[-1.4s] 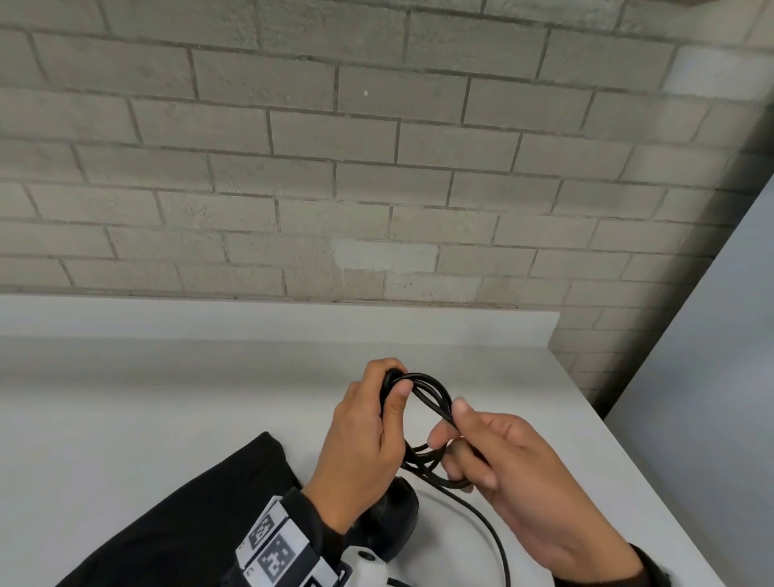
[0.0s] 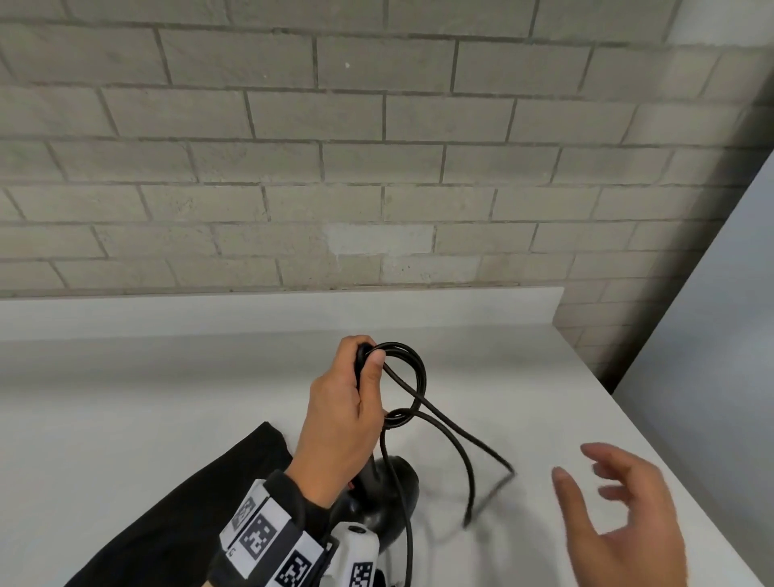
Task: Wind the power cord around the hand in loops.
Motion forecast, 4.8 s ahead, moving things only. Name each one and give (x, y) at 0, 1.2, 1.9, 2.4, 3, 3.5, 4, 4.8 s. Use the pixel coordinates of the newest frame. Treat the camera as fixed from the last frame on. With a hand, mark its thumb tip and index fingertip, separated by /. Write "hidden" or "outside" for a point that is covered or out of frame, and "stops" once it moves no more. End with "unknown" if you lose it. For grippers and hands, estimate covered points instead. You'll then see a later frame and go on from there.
black power cord: (405, 393) (384, 390) (414, 408) (407, 405) (411, 402) (417, 412) (437, 429) (433, 419)
black hair dryer: (385, 496) (375, 495) (383, 507) (379, 503) (384, 504) (385, 512) (392, 524) (389, 523)
left hand: (383, 358)/(387, 359) (353, 348)/(360, 354) (400, 371)/(402, 370) (389, 367)/(392, 367) (394, 370)/(397, 369) (406, 378)/(411, 374) (441, 404)/(419, 393) (421, 399)/(416, 398)
right hand: (555, 468)/(573, 462) (595, 514)/(591, 495) (457, 427)/(424, 452) (501, 509)/(512, 545) (424, 453)/(424, 419) (437, 399)/(418, 401) (427, 365)/(416, 381) (421, 445)/(418, 383)

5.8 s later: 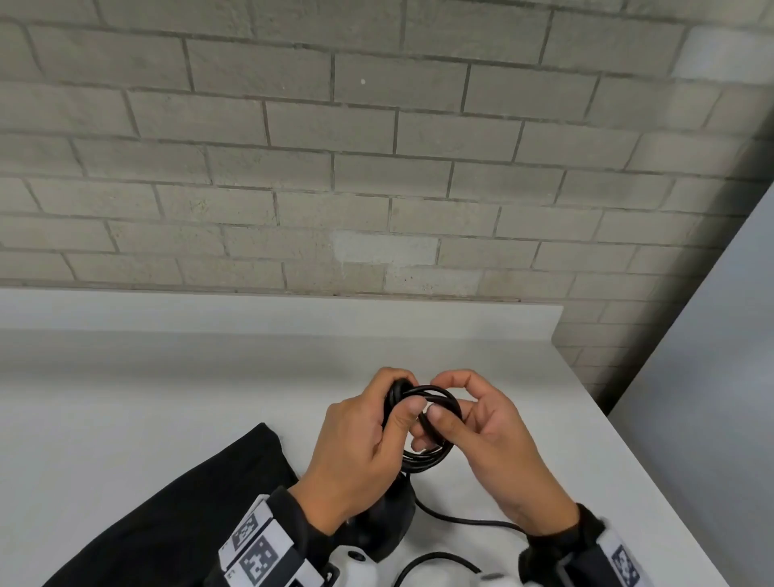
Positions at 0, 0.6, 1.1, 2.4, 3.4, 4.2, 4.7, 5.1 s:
black power cord: (423, 424) (428, 418) (428, 438) (408, 414) (408, 410) stops
black hair dryer: (383, 517) (382, 520) (384, 522) (380, 508) stops
left hand: (421, 398)/(420, 393) (423, 398)/(420, 392) (422, 395)/(418, 390) (391, 371)/(386, 371) (397, 371)/(390, 374) (391, 370)/(385, 372) (387, 368)/(383, 370) (397, 371)/(390, 373)
right hand: (430, 407)/(431, 387) (428, 434)/(431, 418) (443, 419)/(461, 461) (459, 500)/(441, 478) (532, 481)/(549, 467) (416, 532)/(416, 523) (493, 571)/(497, 586) (438, 467)/(420, 495)

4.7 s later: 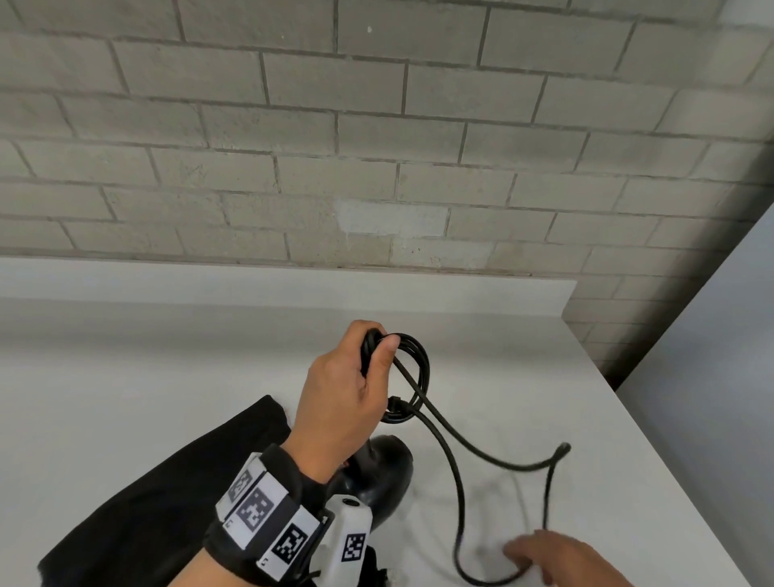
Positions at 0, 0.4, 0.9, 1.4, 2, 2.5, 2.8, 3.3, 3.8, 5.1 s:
black power cord: (404, 385) (409, 386) (414, 387) (414, 388) (434, 409) (427, 412) (420, 397) (430, 406) (431, 405) (414, 392)
black hair dryer: (377, 476) (380, 481) (383, 478) (383, 484) (389, 494) (386, 497) (384, 489) (389, 497) (389, 496) (382, 489)
left hand: (392, 341)/(388, 344) (403, 345)/(395, 347) (407, 348)/(397, 350) (410, 354)/(401, 350) (441, 384)/(421, 364) (420, 374)/(416, 370) (410, 369)/(409, 361) (433, 380)/(439, 335) (444, 389)/(432, 369) (417, 368)/(408, 356)
right hand: (497, 544)/(500, 559) (445, 445)/(425, 472) (457, 503)/(464, 510) (425, 427)/(424, 408) (426, 343)/(415, 353) (433, 358)/(428, 357) (416, 395)/(414, 374) (427, 394)/(420, 402) (421, 391)/(422, 395) (433, 409)/(441, 432)

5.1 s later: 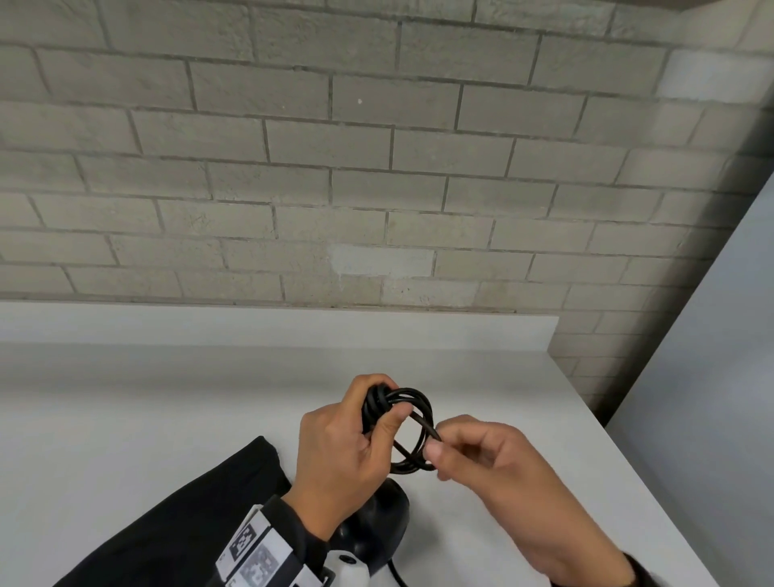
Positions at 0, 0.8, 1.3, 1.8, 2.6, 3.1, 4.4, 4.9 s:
black power cord: (403, 427) (404, 423) (401, 417) (395, 421) (375, 408) (386, 411) (398, 422) (411, 442)
black hair dryer: (374, 523) (380, 514) (390, 525) (384, 528) (370, 514) (370, 518) (378, 519) (379, 528)
left hand: (405, 403)/(397, 392) (403, 396)/(391, 386) (399, 387)/(387, 381) (392, 390)/(379, 379) (368, 378)/(356, 374) (386, 384)/(370, 378) (397, 396)/(391, 388) (431, 442)/(404, 414)
right hand: (421, 442)/(429, 465) (433, 487)/(423, 483) (495, 465)/(449, 455) (533, 560)/(495, 563) (587, 549)/(582, 573) (384, 555)/(387, 508) (452, 404)/(441, 400) (422, 366)/(411, 385)

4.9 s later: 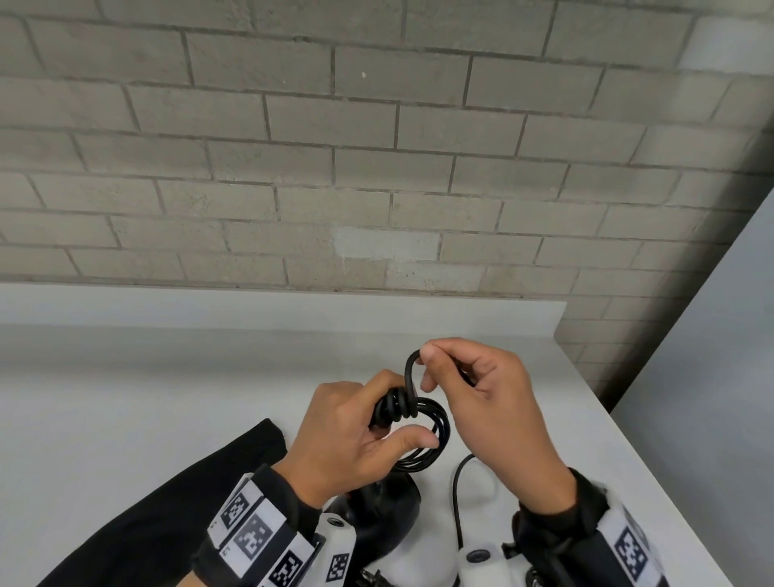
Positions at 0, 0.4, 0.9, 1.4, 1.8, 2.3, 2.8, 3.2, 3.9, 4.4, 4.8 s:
black power cord: (414, 426) (414, 425) (408, 417) (411, 419) (405, 411) (404, 413) (406, 410) (392, 400) (387, 400) (390, 401) (396, 405)
left hand: (435, 426)/(407, 397) (416, 400)/(404, 392) (405, 388)/(403, 376) (411, 392)/(407, 379) (405, 385)/(400, 371) (401, 381)/(393, 370) (399, 376)/(390, 368) (385, 371)/(378, 362) (382, 372)/(373, 364) (386, 370)/(375, 365) (394, 373)/(382, 364)
right hand: (426, 349)/(414, 369) (428, 370)/(412, 375) (415, 419)/(408, 414) (416, 420)/(410, 427) (414, 418)/(416, 396) (434, 379)/(462, 439) (460, 449)/(437, 448) (507, 512)/(499, 523) (561, 519)/(590, 562) (551, 495)/(574, 483) (378, 487)/(389, 442)

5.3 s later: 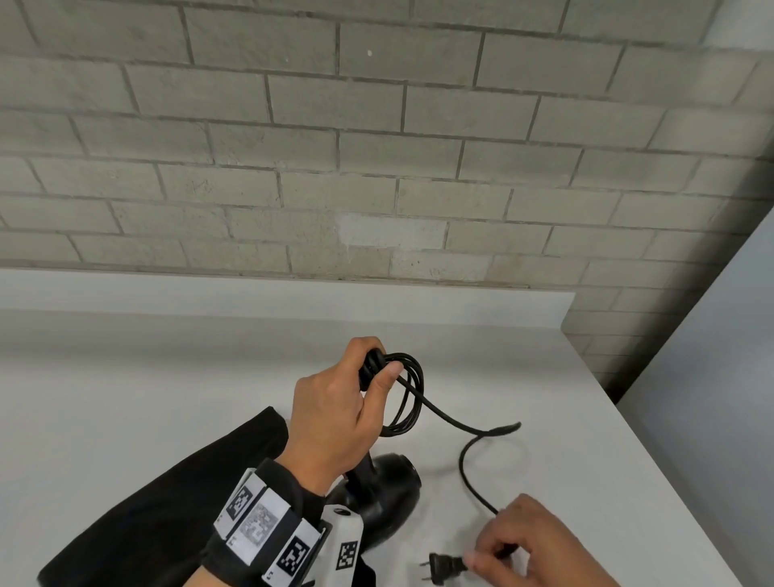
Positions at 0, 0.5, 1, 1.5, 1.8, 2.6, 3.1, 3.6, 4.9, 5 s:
black power cord: (398, 393) (400, 396) (410, 411) (418, 417) (418, 421) (415, 408) (419, 402) (426, 416) (407, 401) (408, 401)
black hair dryer: (380, 494) (381, 495) (382, 500) (384, 503) (385, 506) (384, 500) (384, 497) (392, 505) (385, 495) (385, 496)
left hand: (392, 363)/(383, 356) (398, 365)/(386, 358) (411, 382)/(402, 368) (435, 408)/(413, 379) (430, 405)/(411, 385) (431, 404)/(420, 377) (433, 405)/(427, 367) (423, 383)/(417, 366) (407, 375)/(392, 341) (409, 377)/(393, 342)
right hand: (473, 565)/(482, 575) (418, 452)/(432, 416) (441, 394)/(432, 396) (428, 361)/(417, 376) (422, 364)/(424, 364) (433, 396)/(419, 393) (436, 395)/(417, 386) (417, 424)/(418, 391) (460, 413)/(439, 417) (473, 397)/(451, 425)

